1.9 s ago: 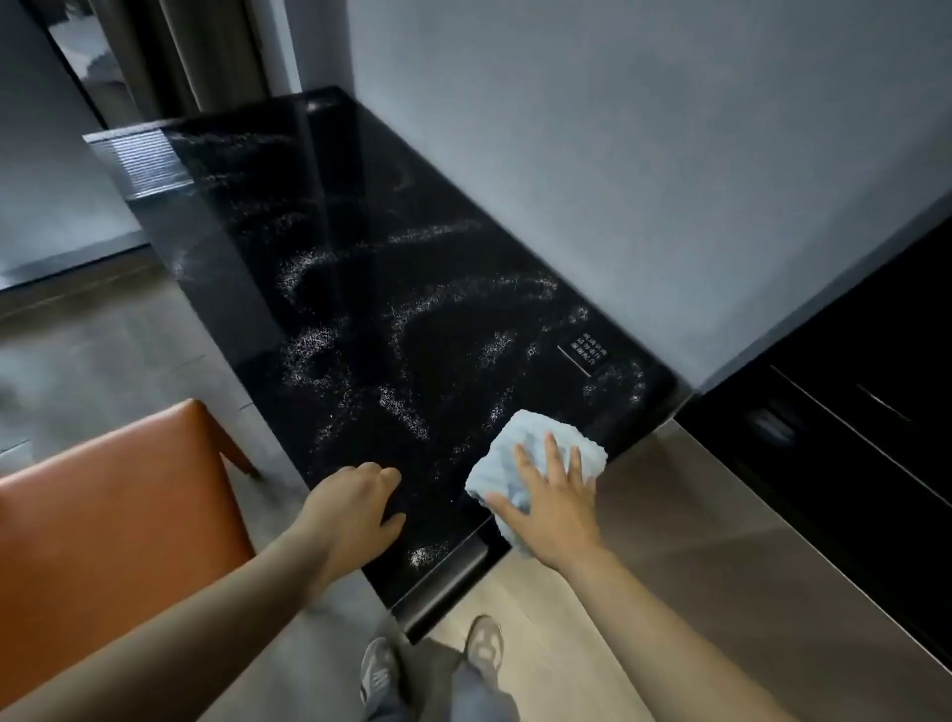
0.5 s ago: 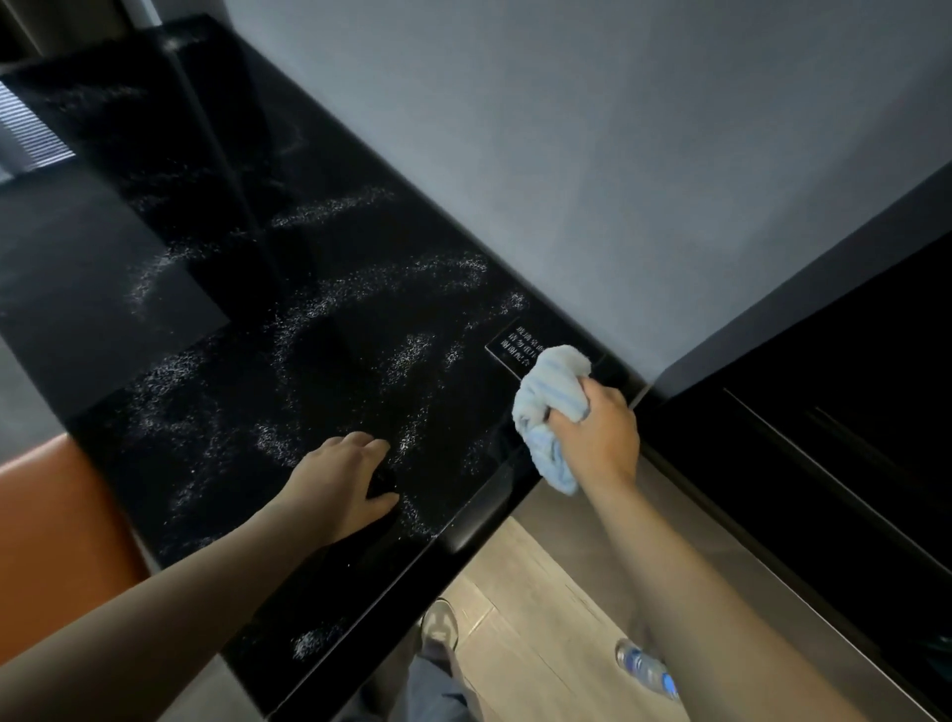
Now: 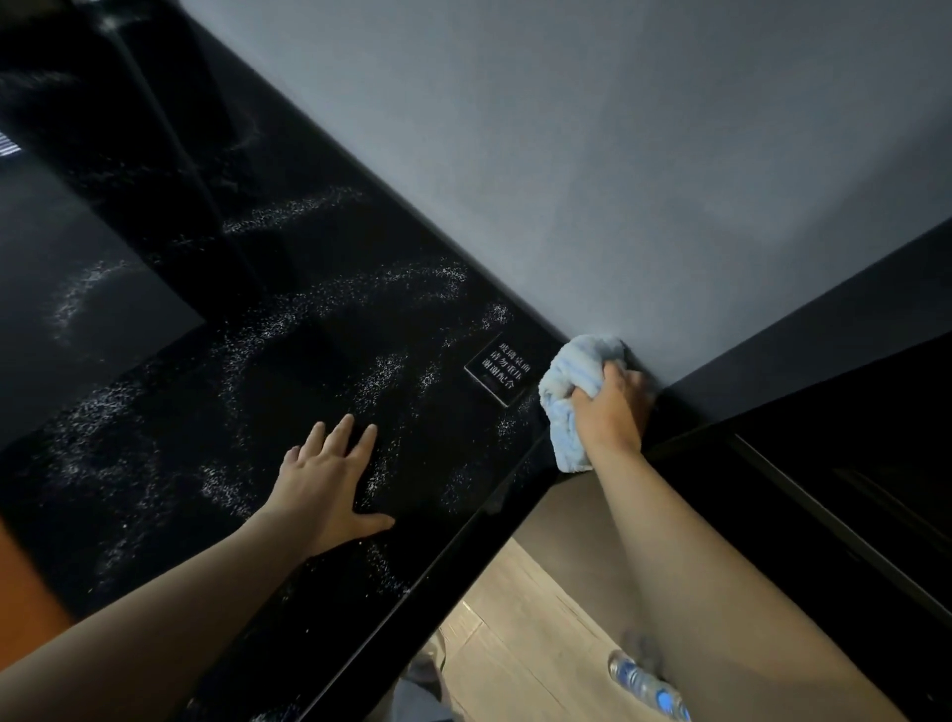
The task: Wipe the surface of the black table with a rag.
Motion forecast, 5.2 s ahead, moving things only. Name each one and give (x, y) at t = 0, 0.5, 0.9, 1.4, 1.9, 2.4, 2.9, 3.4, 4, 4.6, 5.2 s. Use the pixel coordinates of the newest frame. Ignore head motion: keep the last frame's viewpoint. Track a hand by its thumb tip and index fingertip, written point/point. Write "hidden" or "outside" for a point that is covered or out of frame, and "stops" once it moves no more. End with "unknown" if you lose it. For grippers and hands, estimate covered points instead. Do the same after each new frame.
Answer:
light blue rag: (577, 395) (572, 400) (545, 428) (508, 469) (457, 529) (381, 620) (336, 675) outside outside (430, 548) (543, 369)
left hand: (399, 518)/(372, 414) (388, 544)/(369, 429) (387, 545)/(371, 430) (365, 558)/(343, 446) (263, 656)/(235, 531) outside/(199, 582) outside/(201, 581) outside/(199, 582) outside/(106, 665) (178, 612)/(192, 516) (364, 477)/(345, 400)
right hand: (590, 390)/(603, 374) (573, 398)/(592, 378) (549, 427)/(569, 402) (509, 472)/(532, 446) (458, 531)/(484, 496) (380, 626)/(415, 570) (331, 682)/(372, 614) outside/(314, 685) outside (441, 540)/(467, 514) (552, 345)/(558, 348)

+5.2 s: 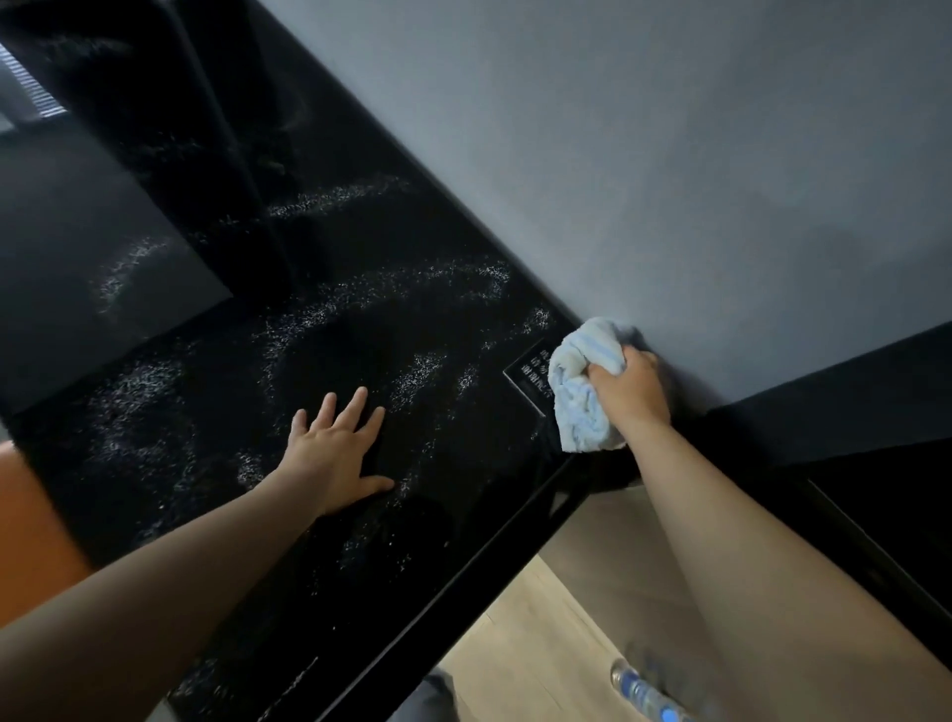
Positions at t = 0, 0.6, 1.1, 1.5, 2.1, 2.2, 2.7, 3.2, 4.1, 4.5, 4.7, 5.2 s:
light blue rag: (585, 381) (552, 401) (509, 440) (450, 493) (355, 583) (338, 600) (254, 682) outside (533, 382) (549, 336) (542, 337) (503, 359)
left hand: (398, 478)/(382, 397) (398, 478)/(384, 398) (381, 483)/(374, 407) (296, 571)/(300, 469) (174, 649)/(189, 540) (163, 655)/(184, 546) (150, 649)/(183, 546) (147, 641)/(180, 548) (311, 482)/(308, 420) (336, 457)/(317, 387) stops
right hand: (598, 358)/(602, 361) (571, 389)/(573, 388) (516, 435)/(526, 425) (452, 490)/(475, 461) (355, 586)/(389, 536) (337, 601)/(371, 551) (248, 687)/(298, 616) outside/(210, 691) (543, 365)/(551, 356) (557, 314)/(558, 322) (552, 318)/(554, 317) (513, 356)/(513, 343)

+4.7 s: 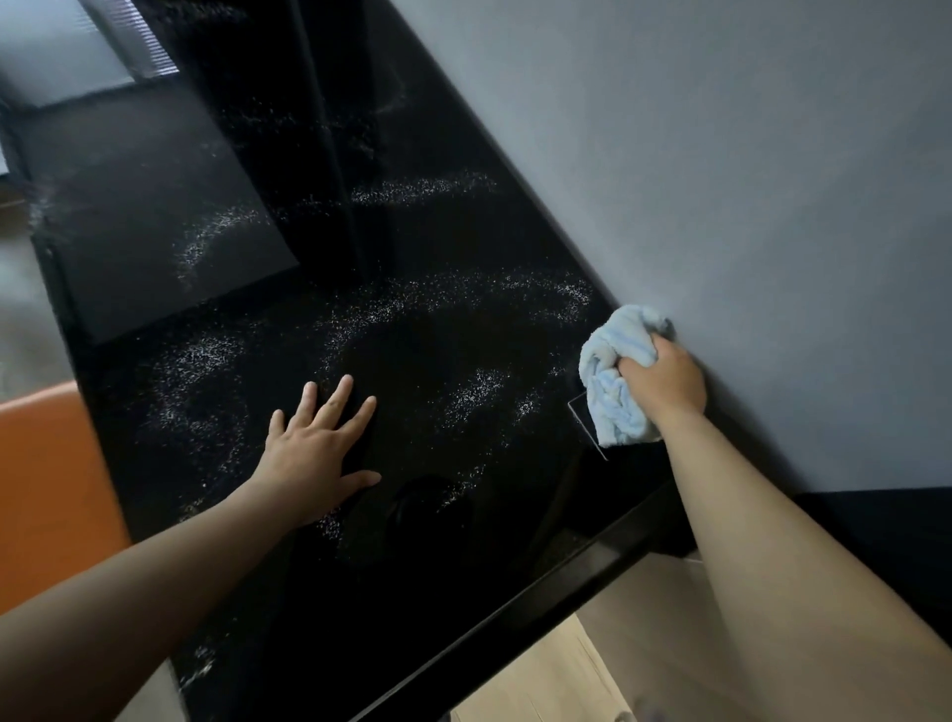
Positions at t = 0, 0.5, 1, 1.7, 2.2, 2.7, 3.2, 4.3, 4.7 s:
light blue rag: (617, 372) (572, 390) (513, 432) (432, 491) (322, 564) (227, 635) (132, 713) (542, 395) (587, 344)
left hand: (383, 471)/(372, 389) (384, 471)/(373, 390) (367, 471)/(363, 393) (228, 546)/(224, 461) (162, 560)/(186, 475) (153, 561)/(181, 476) (148, 561)/(179, 479) (315, 445)/(312, 374) (347, 450)/(323, 350)
right hand: (633, 354)/(634, 352) (584, 390)/(585, 375) (514, 431)/(536, 395) (427, 491)/(455, 446) (311, 568)/(349, 509) (212, 642)/(264, 567) (116, 718)/(172, 632) (561, 351)/(576, 362) (603, 310)/(615, 323)

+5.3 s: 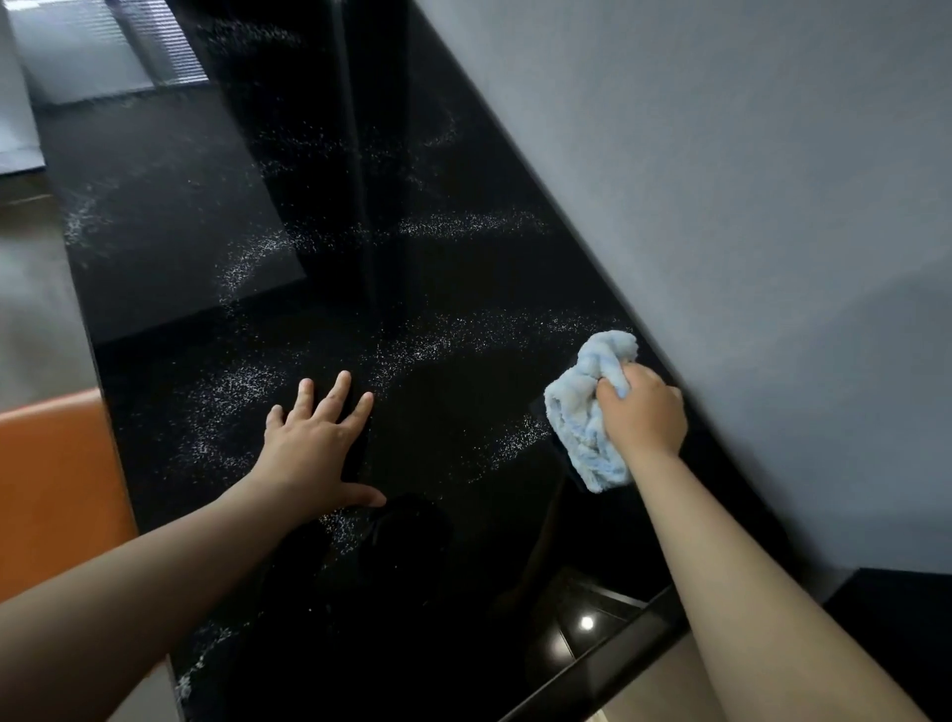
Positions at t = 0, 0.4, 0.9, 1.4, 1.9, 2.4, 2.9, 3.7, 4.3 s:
light blue rag: (589, 409) (532, 444) (470, 488) (386, 549) (252, 634) (165, 699) outside (500, 484) (615, 354)
left hand: (386, 499)/(369, 385) (387, 499)/(370, 384) (349, 498)/(344, 394) (205, 566)/(214, 452) (126, 593)/(160, 486) (106, 588)/(161, 487) (53, 610)/(102, 533) (242, 472)/(265, 386) (382, 384)/(381, 297)
right hand: (620, 380)/(611, 387) (551, 413)/(552, 404) (483, 455)/(496, 430) (400, 515)/(414, 483) (264, 600)/(297, 539) (171, 675)/(214, 618) (127, 715)/(173, 652) (533, 448)/(527, 445) (643, 323)/(636, 325)

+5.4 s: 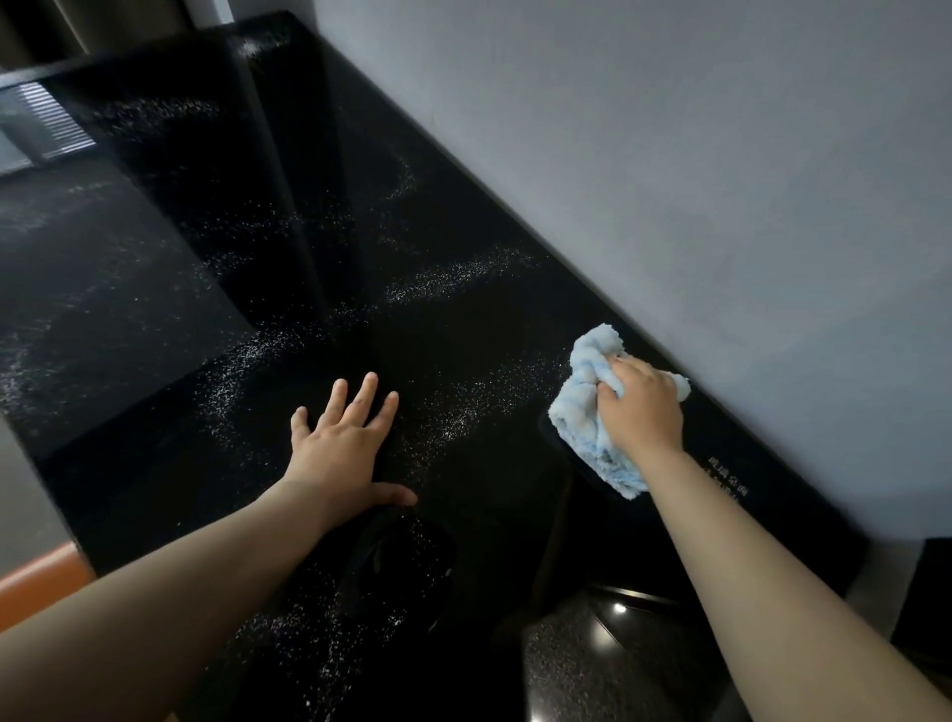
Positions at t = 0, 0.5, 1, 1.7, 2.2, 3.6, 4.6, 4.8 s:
light blue rag: (601, 409) (570, 443) (517, 498) (416, 626) outside (358, 690) (603, 353) (601, 341)
left hand: (420, 494)/(395, 383) (419, 496)/(394, 384) (347, 549)/(337, 452) (206, 662)/(194, 516) (197, 670)/(191, 519) (160, 654)/(185, 533) (379, 487)/(373, 377) (380, 488)/(373, 376)
right hand: (614, 379)/(601, 374) (573, 418)/(572, 394) (519, 476)/(525, 442) (414, 607)/(426, 555) (318, 721)/(348, 645) (387, 660)/(395, 607) (632, 317)/(614, 323) (625, 306)/(614, 300)

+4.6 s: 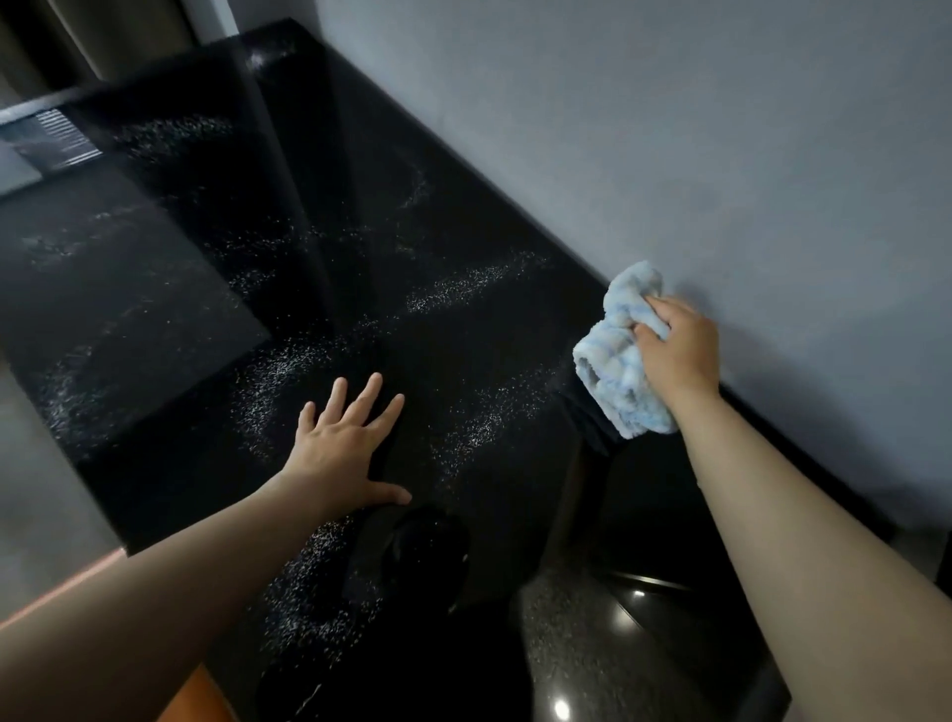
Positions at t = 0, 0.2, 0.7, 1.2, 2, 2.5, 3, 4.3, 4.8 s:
light blue rag: (623, 354) (620, 340) (610, 354) (575, 390) (511, 454) (448, 526) (378, 603) outside (424, 538)
left hand: (412, 495)/(400, 387) (413, 496)/(399, 387) (414, 494)/(400, 385) (415, 493)/(400, 386) (371, 489)/(373, 401) (243, 596)/(239, 472) (200, 628)/(204, 500) (171, 618)/(205, 506) (223, 550)/(216, 499)
right hand: (652, 318)/(634, 324) (643, 306)/(632, 299) (630, 317)/(616, 325) (583, 363)/(570, 354) (513, 439)/(509, 405) (433, 508)/(447, 472) (346, 598)/(380, 543) outside/(226, 681) (428, 495)/(438, 463)

